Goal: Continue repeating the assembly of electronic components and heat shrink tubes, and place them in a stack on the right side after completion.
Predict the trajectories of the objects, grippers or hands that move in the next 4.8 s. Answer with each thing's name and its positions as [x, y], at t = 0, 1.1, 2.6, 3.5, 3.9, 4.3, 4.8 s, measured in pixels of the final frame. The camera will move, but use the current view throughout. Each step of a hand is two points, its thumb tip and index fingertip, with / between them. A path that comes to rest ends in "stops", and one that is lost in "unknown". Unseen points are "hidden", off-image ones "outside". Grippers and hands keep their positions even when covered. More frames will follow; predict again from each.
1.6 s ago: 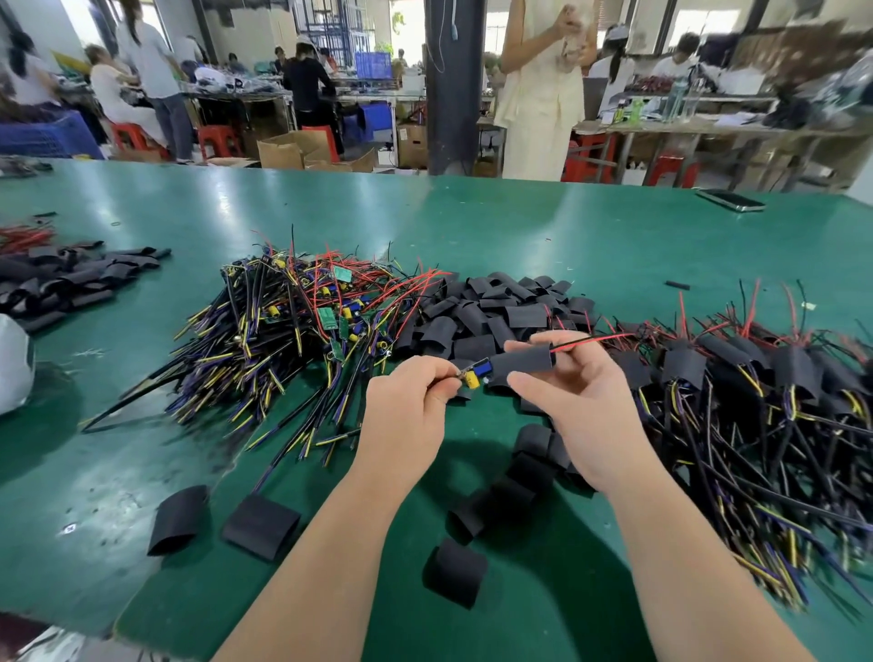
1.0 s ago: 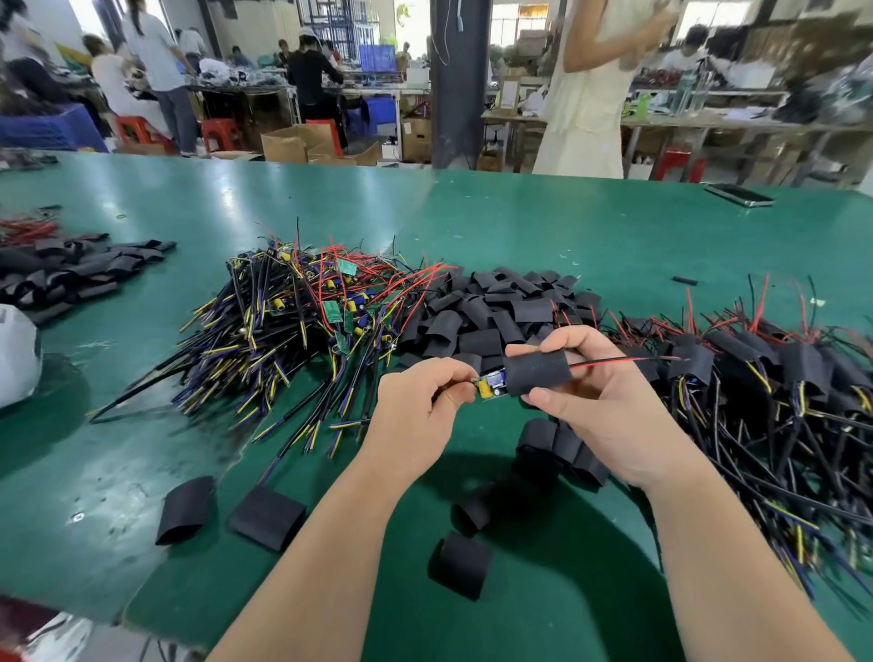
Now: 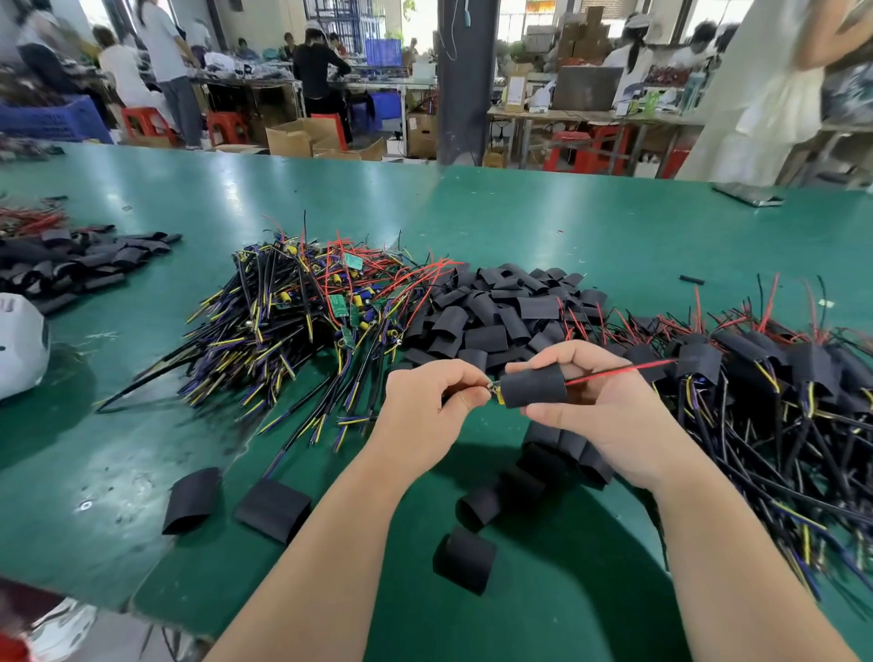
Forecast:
circuit board with red and black wires: [505, 390] [503, 387] [508, 377] [502, 391] [538, 337] [708, 311] hidden
black heat shrink tube: [533, 386] [513, 384] [515, 377] [505, 391] [541, 336] [708, 309] hidden
left hand: [480, 391]/[492, 389] [484, 388]/[483, 378] [473, 369]/[487, 363] [472, 380]/[466, 361] [488, 369]/[470, 329] [469, 372]/[473, 364] [300, 413]/[231, 412]
right hand: [524, 416]/[530, 372] [522, 394]/[508, 369] [498, 395]/[504, 357] [488, 411]/[483, 371] [540, 347]/[558, 320] [709, 312]/[716, 301] [649, 354]/[643, 329]

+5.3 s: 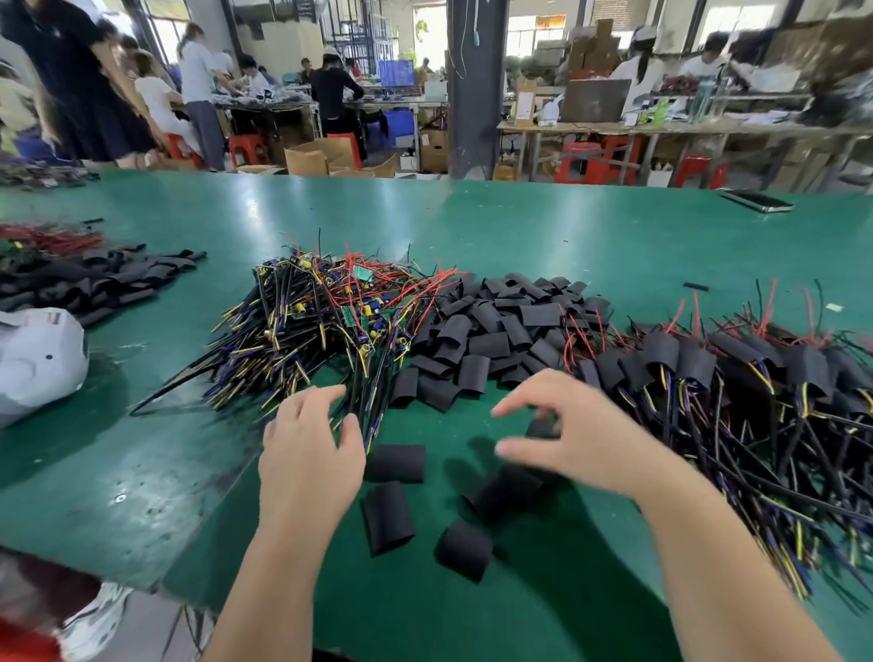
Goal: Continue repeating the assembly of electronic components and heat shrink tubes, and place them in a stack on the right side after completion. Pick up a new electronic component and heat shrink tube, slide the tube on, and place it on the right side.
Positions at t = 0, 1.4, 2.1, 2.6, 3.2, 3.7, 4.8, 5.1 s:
black heat shrink tube: [387, 516] [484, 435] [554, 389] [505, 413] [523, 405] [512, 419] [609, 335] [621, 330]
circuit board with red and black wires: hidden hidden [544, 337] [504, 365] [503, 372] [454, 346] [441, 336] [449, 342]
left hand: [345, 417]/[341, 386] [350, 370]/[363, 324] [424, 355]/[443, 351] [467, 371]/[490, 337] [473, 378]/[497, 350] [432, 351]/[446, 361] [415, 341]/[434, 351] [421, 344]/[438, 352]
right hand: [492, 452]/[490, 415] [476, 445]/[472, 416] [538, 348]/[534, 316] [490, 362]/[496, 371] [503, 354]/[498, 376] [506, 370]/[483, 400] [624, 324]/[594, 319] [635, 320]/[607, 317]

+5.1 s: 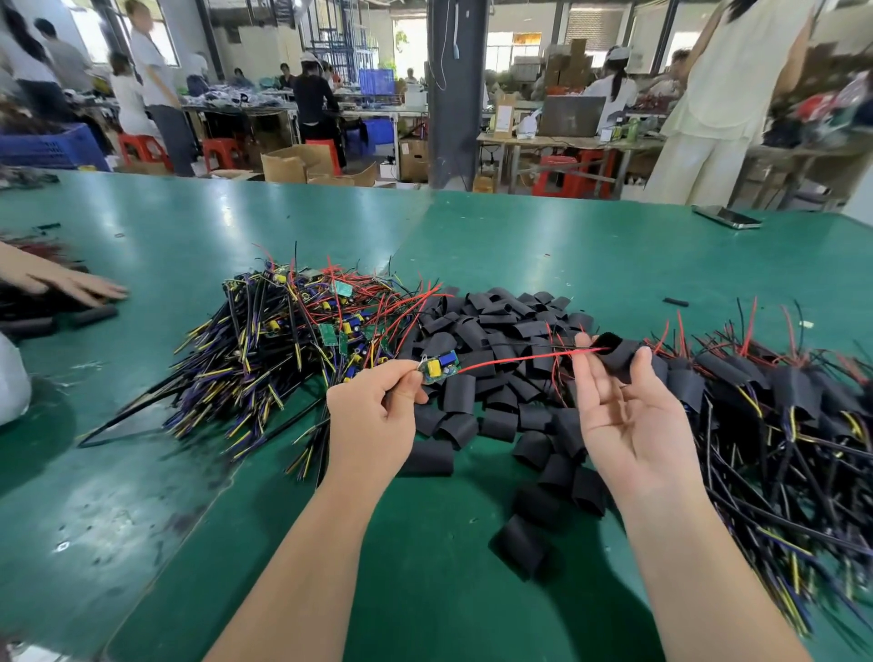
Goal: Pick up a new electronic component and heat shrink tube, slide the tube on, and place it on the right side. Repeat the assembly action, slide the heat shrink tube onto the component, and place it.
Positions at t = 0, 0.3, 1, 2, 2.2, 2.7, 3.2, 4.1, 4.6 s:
black heat shrink tube: [618, 355] [577, 356] [509, 385] [501, 388] [484, 396] [496, 382] [679, 322] hidden hidden
black heat shrink tube: [427, 457] [427, 457] [427, 457] [427, 457] [427, 457] [427, 457] [427, 457] [447, 472] [536, 422]
circuit board with red and black wires: [439, 367] [451, 375] [466, 390] [481, 387] [481, 396] [493, 384] [679, 325] hidden hidden
circuit board with red and black wires: hidden hidden hidden hidden hidden hidden hidden [473, 348] [485, 361]
left hand: [410, 370]/[428, 378] [422, 377]/[438, 384] [439, 389]/[461, 397] [434, 400]/[459, 412] [421, 414]/[444, 424] [468, 401]/[412, 309] [343, 405]/[348, 384] [417, 369]/[427, 352] [434, 381]/[458, 375]
right hand: [632, 345]/[602, 341] [582, 356]/[579, 343] [513, 395]/[510, 374] [511, 388]/[501, 393] [491, 405]/[485, 383] [484, 395]/[502, 351] [680, 329]/[684, 321] [423, 484]/[432, 452] [502, 371]/[496, 378]

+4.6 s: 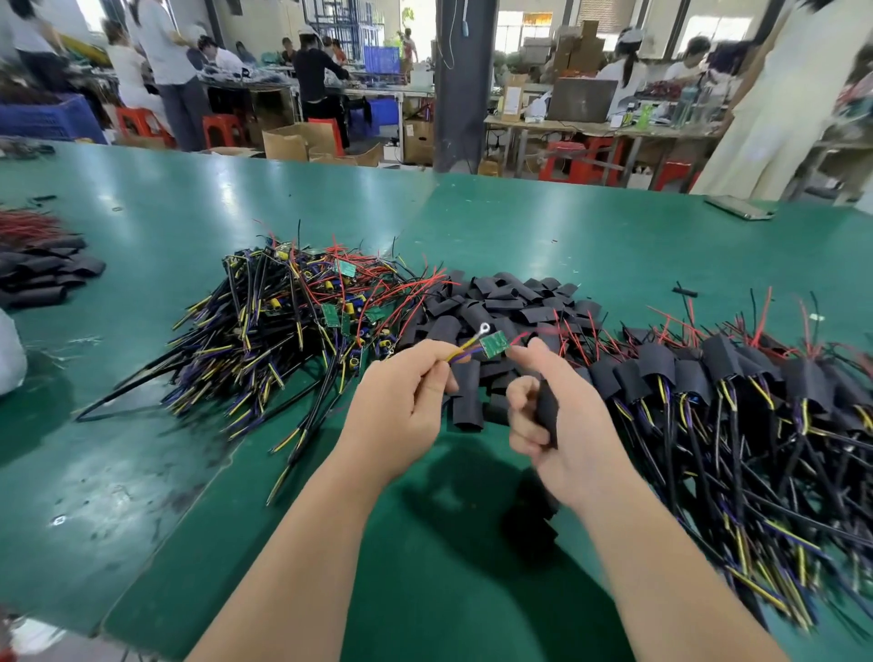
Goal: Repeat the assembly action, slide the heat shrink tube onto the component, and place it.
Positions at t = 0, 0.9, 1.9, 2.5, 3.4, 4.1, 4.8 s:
black heat shrink tube: [546, 407] hidden [591, 388] [623, 350] [605, 346] [533, 364] [500, 383]
circuit board with red and black wires: [494, 344] [487, 363] [435, 356] [436, 360] [444, 365] [484, 369] [493, 384]
left hand: [441, 363]/[466, 358] [461, 380]/[475, 386] [406, 365]/[393, 392] [403, 369]/[384, 392] [417, 368]/[390, 395] [460, 372]/[454, 410] [467, 386]/[460, 422]
right hand: [512, 355]/[504, 362] [501, 375]/[513, 358] [603, 357]/[583, 352] [653, 332]/[620, 327] [621, 335]/[606, 304] [534, 364]/[522, 350] [494, 391]/[490, 370]

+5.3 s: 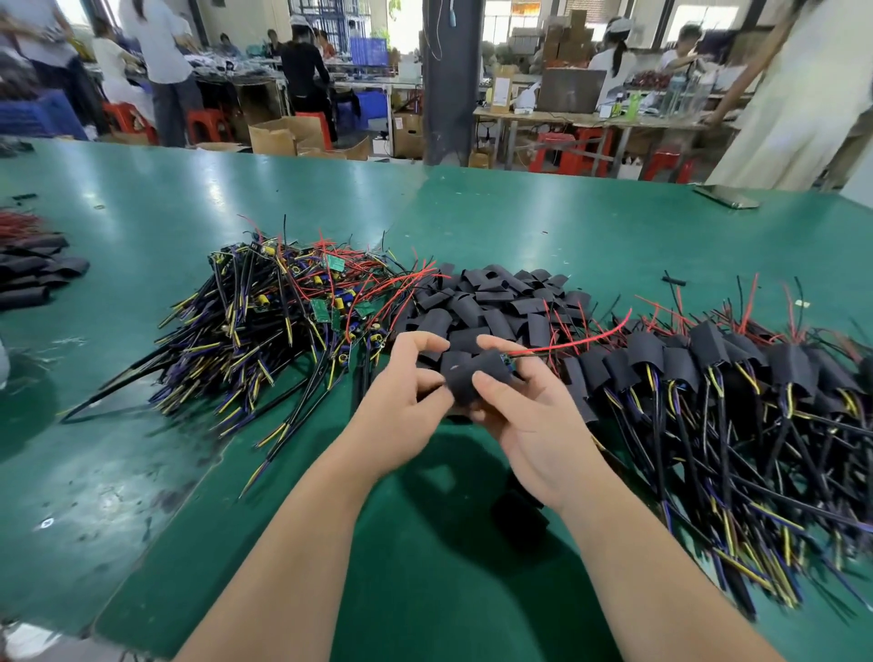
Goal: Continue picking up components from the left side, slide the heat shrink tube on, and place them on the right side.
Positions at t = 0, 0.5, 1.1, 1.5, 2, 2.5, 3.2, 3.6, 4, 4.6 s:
black heat shrink tube: [477, 377] [713, 309] hidden hidden hidden hidden hidden hidden hidden hidden
circuit board with red and black wires: [477, 377] [713, 311] hidden hidden hidden hidden hidden hidden hidden hidden
circuit board with red and black wires: hidden hidden hidden [459, 288] [480, 369] [429, 339] [419, 335] [425, 341] [451, 381] [443, 368]
black heat shrink tube: hidden hidden hidden hidden hidden hidden hidden [573, 339] [648, 319] [643, 329]
left hand: [454, 386]/[448, 353] [361, 373]/[352, 361] [338, 371]/[341, 383] [371, 343]/[382, 336] [460, 370]/[469, 360] [390, 353]/[411, 366] [389, 346]/[409, 366] [396, 346]/[409, 376] [422, 380]/[428, 413] [414, 373]/[422, 407]
right hand: [472, 382]/[476, 342] [705, 301]/[728, 254] [564, 353]/[546, 341] [475, 378]/[480, 351] [494, 370]/[492, 352] [441, 428]/[446, 419] [433, 439]/[453, 424] [564, 346]/[573, 330] [648, 327]/[622, 291] [656, 338]/[617, 292]

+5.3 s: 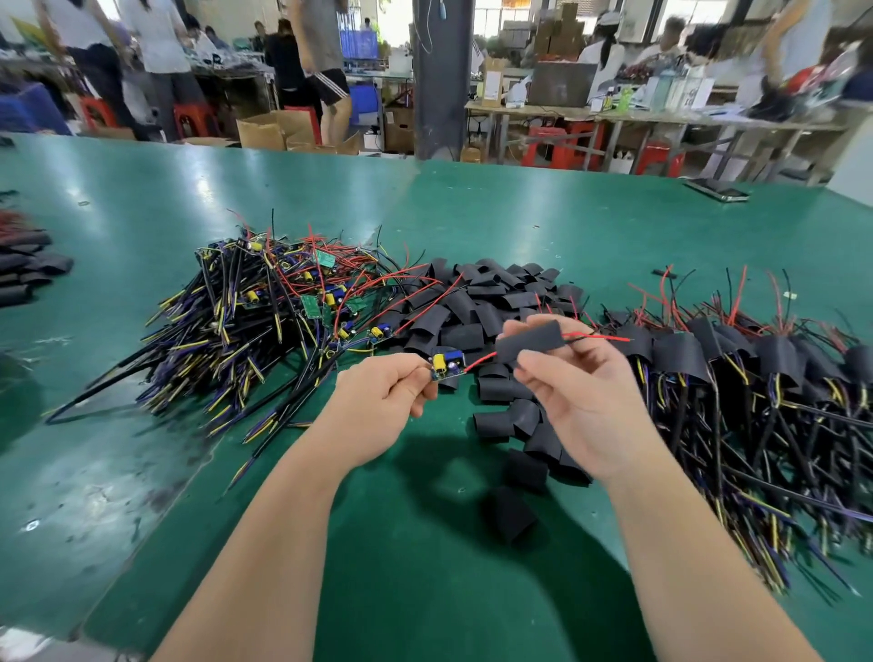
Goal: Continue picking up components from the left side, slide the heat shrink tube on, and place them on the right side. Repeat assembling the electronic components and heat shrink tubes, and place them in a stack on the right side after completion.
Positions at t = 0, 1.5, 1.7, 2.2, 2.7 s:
circuit board with red and black wires: [449, 363] [470, 372] [466, 382] [572, 339] [714, 285]
black heat shrink tube: [529, 343] [476, 372] [468, 382] [575, 339] [714, 283]
left hand: [419, 365]/[431, 400] [442, 377]/[436, 377] [441, 390]/[432, 390] [447, 375]/[435, 403] [416, 352]/[430, 395]
right hand: [517, 364]/[524, 328] [474, 384]/[474, 342] [467, 391]/[465, 358] [554, 337]/[561, 344] [711, 315]/[724, 291]

